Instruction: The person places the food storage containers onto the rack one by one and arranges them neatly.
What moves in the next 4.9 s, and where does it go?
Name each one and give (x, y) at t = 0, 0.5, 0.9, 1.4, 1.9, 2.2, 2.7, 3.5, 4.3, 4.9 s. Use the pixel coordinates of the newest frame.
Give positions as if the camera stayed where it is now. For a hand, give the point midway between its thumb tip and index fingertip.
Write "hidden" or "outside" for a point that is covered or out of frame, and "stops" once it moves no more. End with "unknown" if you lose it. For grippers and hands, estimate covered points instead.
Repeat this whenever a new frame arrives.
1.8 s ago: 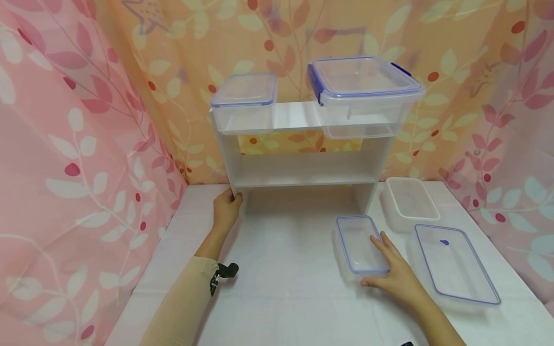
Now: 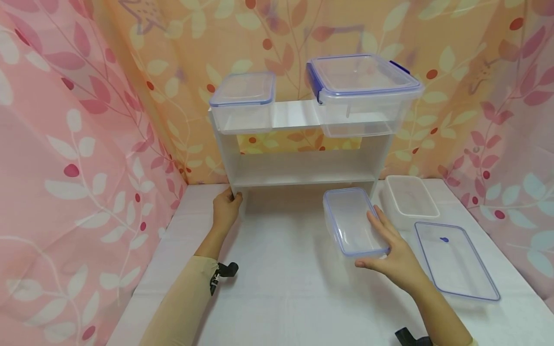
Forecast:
small clear container with blue-rimmed lid: (355, 226) (349, 210) (349, 193) (348, 175) (350, 165) (347, 164) (348, 161) (351, 159) stops
right hand: (362, 239) (357, 220) (357, 203) (356, 182) (354, 168) (353, 166) (353, 162) (356, 161) (360, 163) (365, 167)

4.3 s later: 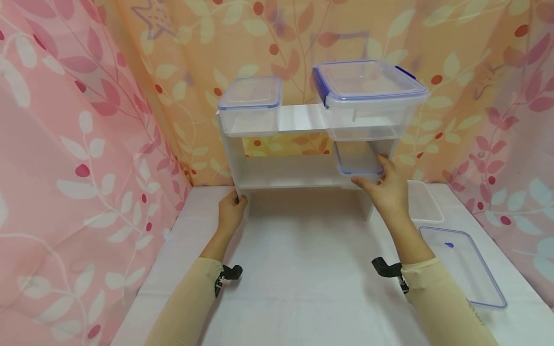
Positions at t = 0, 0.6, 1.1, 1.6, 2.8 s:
right hand: (365, 167) (370, 170) (377, 176) (382, 189) (461, 257)

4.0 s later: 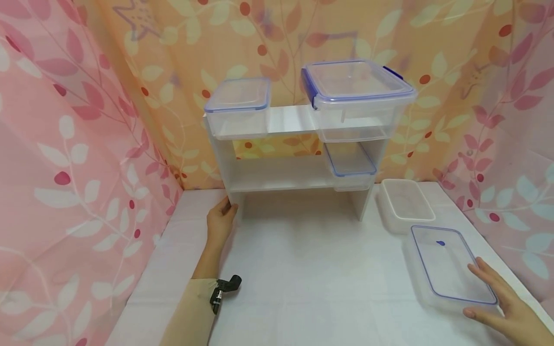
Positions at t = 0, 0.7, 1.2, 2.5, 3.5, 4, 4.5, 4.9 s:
long clear container with blue valve on lid: (449, 267) (449, 267) (452, 260) (392, 246) (344, 215) (325, 199) (313, 188) (308, 180)
right hand: (468, 287) (462, 288) (469, 281) (418, 274) (369, 239) (345, 219) (331, 203) (323, 192)

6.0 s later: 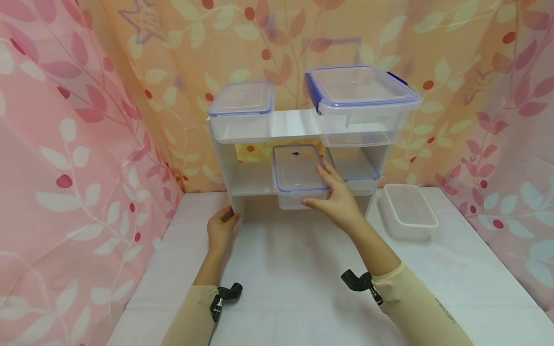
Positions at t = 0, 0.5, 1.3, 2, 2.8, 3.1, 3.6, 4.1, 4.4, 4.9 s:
right hand: (309, 183) (310, 181) (307, 178) (311, 180) (324, 199) (337, 206) (379, 210) (407, 211) (420, 208) (431, 210)

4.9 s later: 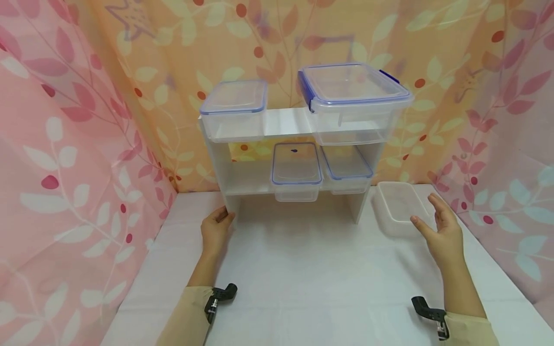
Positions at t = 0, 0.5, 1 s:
right hand: (423, 207) (422, 212) (417, 216)

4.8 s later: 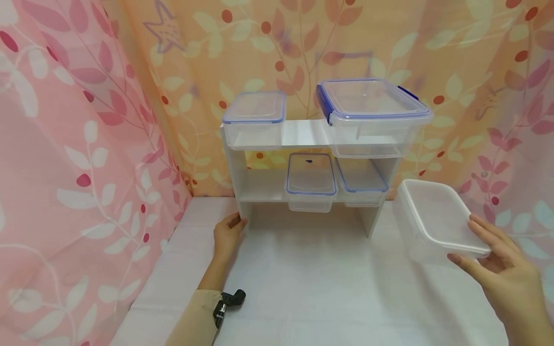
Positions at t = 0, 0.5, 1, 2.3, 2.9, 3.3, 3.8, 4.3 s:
clear container with white lid: (439, 222) (418, 227) (387, 227) (295, 217) (271, 207) (266, 199) (261, 196) (256, 197)
right hand: (464, 243) (450, 253) (420, 251) (318, 235) (287, 220) (276, 208) (267, 204) (262, 206)

